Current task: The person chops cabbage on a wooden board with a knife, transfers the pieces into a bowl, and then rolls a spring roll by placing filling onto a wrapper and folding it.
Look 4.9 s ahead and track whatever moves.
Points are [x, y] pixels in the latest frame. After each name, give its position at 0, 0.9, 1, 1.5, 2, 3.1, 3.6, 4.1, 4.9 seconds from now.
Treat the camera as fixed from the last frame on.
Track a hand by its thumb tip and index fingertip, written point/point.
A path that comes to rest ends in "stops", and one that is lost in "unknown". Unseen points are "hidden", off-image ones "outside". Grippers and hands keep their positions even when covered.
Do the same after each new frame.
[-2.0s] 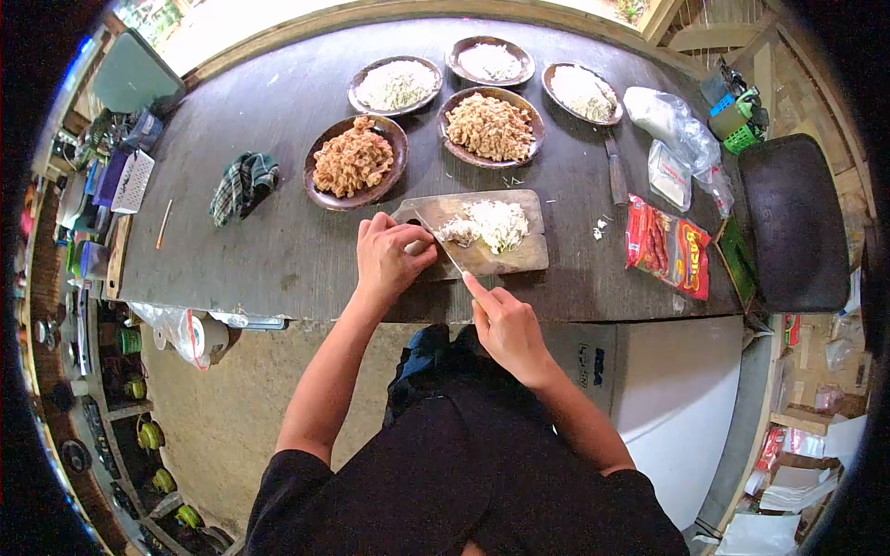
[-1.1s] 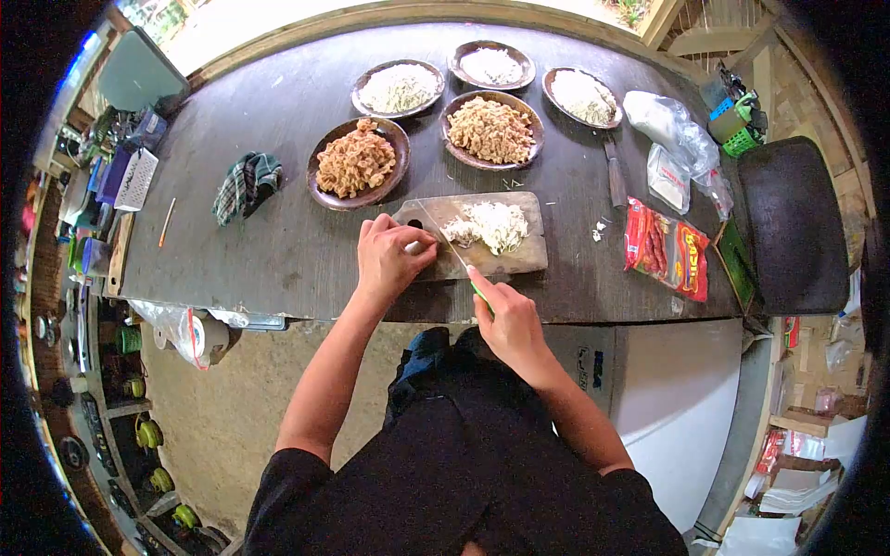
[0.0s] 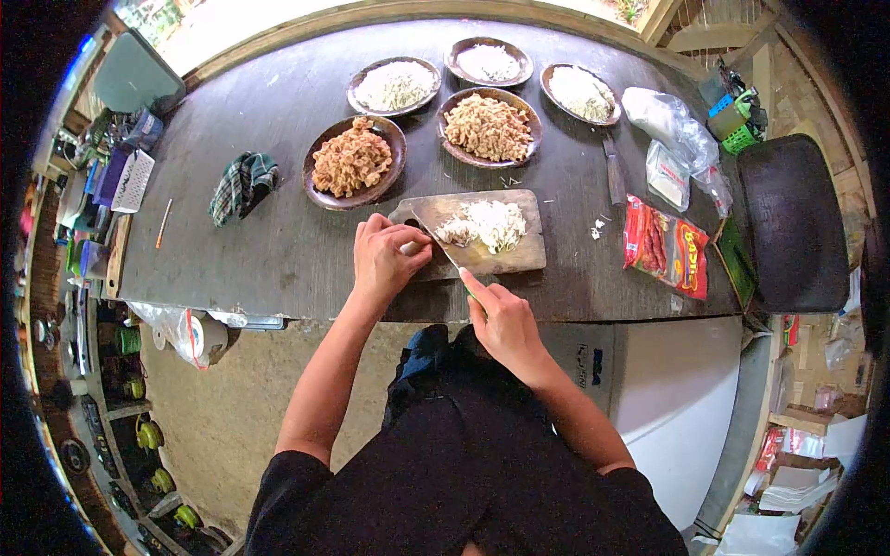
green-handled kitchen knife: [448, 253] [451, 257] [450, 263] [447, 255] [444, 257] [448, 264] [451, 259] [445, 256] [460, 266]
right hand: [472, 302]/[463, 269] [474, 303]/[467, 269] [474, 308]/[465, 276] [470, 303]/[463, 269] [469, 304]/[460, 271] [473, 311]/[464, 278] [476, 306]/[469, 272] [468, 302]/[461, 269] [483, 317]/[477, 282]

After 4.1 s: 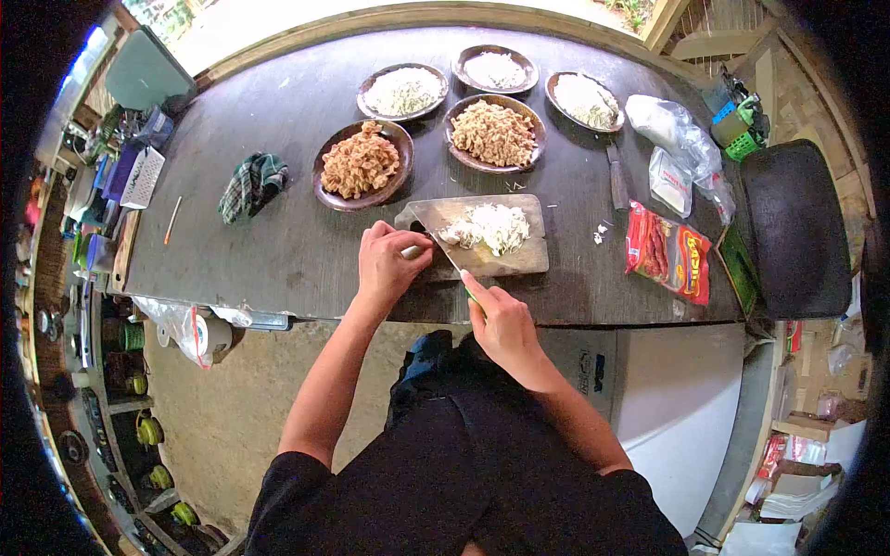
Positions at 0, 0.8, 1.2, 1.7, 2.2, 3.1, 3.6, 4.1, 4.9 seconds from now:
right hand: [471, 303]/[464, 270] [486, 317]/[481, 282] [484, 310]/[477, 274] [485, 314]/[477, 280] [489, 314]/[481, 280] [484, 306]/[478, 272] stops

